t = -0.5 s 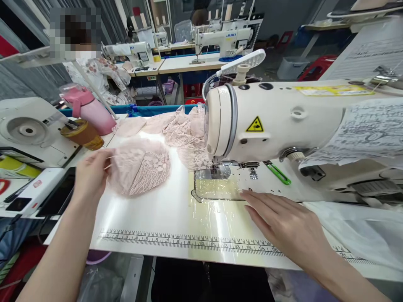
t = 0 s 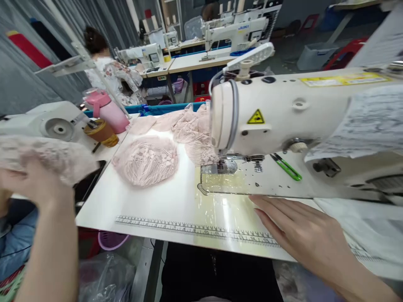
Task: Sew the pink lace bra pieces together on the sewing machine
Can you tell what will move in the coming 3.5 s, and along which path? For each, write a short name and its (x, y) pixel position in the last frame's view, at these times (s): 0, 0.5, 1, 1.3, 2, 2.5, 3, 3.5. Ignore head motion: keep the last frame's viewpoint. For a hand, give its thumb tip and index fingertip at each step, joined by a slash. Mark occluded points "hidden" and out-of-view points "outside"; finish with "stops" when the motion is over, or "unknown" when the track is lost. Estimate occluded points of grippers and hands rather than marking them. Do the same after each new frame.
pink lace bra cup piece: (175, 174) (219, 198) (225, 187) (222, 181) (220, 178) (221, 180) (221, 182) (226, 183)
right hand: (261, 211)/(250, 200) (258, 182)/(248, 181) (238, 171)/(228, 169) (240, 175)/(227, 165) (242, 176)/(226, 164) (239, 174)/(227, 163) (237, 173)/(227, 164) (240, 170)/(231, 169)

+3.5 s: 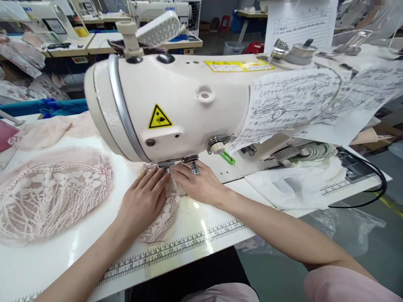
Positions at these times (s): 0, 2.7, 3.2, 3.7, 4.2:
pink lace bra cup piece: (157, 208) (159, 185) (151, 189) (153, 189) (156, 190)
left hand: (166, 189)/(169, 172) (162, 203)/(165, 196) (158, 201)/(166, 199) (162, 199)/(168, 189) (160, 196)/(165, 176)
right hand: (182, 174)/(174, 175) (176, 199)/(176, 197) (175, 205)/(172, 193) (176, 197)/(173, 198) (173, 198)/(171, 200)

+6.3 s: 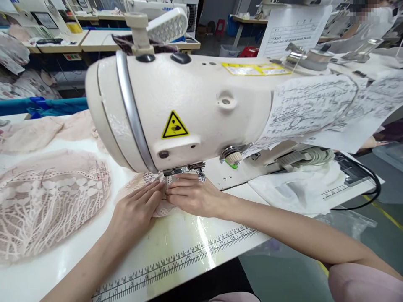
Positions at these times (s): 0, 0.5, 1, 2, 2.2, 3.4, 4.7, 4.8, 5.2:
left hand: (157, 199)/(163, 194) (153, 196)/(166, 185) (158, 193)/(165, 183) (165, 194)/(171, 180) (163, 197)/(176, 186) (156, 197)/(166, 183) (163, 196)/(167, 181) (164, 196)/(167, 181) (167, 195)/(169, 180)

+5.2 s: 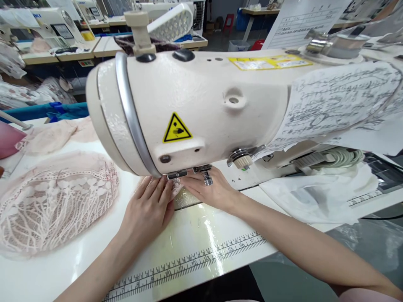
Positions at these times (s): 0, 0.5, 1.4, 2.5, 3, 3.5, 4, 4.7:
pink lace bra cup piece: (157, 186) (156, 186) (153, 187) (149, 186) stops
left hand: (172, 197)/(175, 182) (171, 198)/(180, 186) (163, 199)/(169, 192) (164, 201)/(169, 200) (167, 201)/(178, 185) (168, 202)/(176, 185) (168, 200)/(177, 182) (170, 198)/(176, 181)
right hand: (186, 183)/(180, 183) (188, 178)/(181, 180) (181, 187)/(175, 187) (175, 193)/(175, 197) (179, 191)/(175, 199) (180, 192)/(173, 200) (180, 192)/(173, 199) (186, 184)/(179, 192)

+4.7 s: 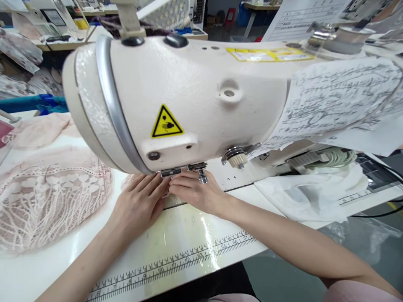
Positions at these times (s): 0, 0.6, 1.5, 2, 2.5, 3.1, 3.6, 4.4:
right hand: (180, 181)/(174, 189) (181, 179)/(177, 184) (174, 193)/(170, 185) (171, 195)/(166, 182) (172, 193)/(169, 179) (173, 191)/(169, 179) (176, 186)/(171, 174) (175, 187)/(172, 175)

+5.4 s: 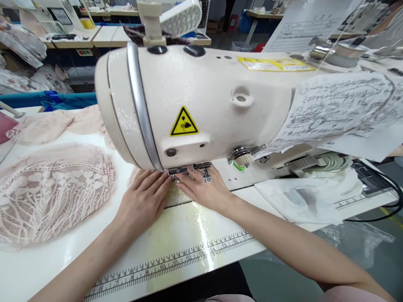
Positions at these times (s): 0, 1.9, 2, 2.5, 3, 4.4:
pink lace bra cup piece: (146, 174) hidden (136, 159) (136, 159) hidden hidden
pink lace bra cup piece: (55, 193) (55, 193) (51, 194) (156, 209) (165, 219) (162, 219)
right hand: (179, 183)/(176, 170) (182, 177)/(190, 179) (182, 178)/(188, 176) (183, 176)/(185, 174) (194, 180)/(182, 187) (189, 178)/(180, 180)

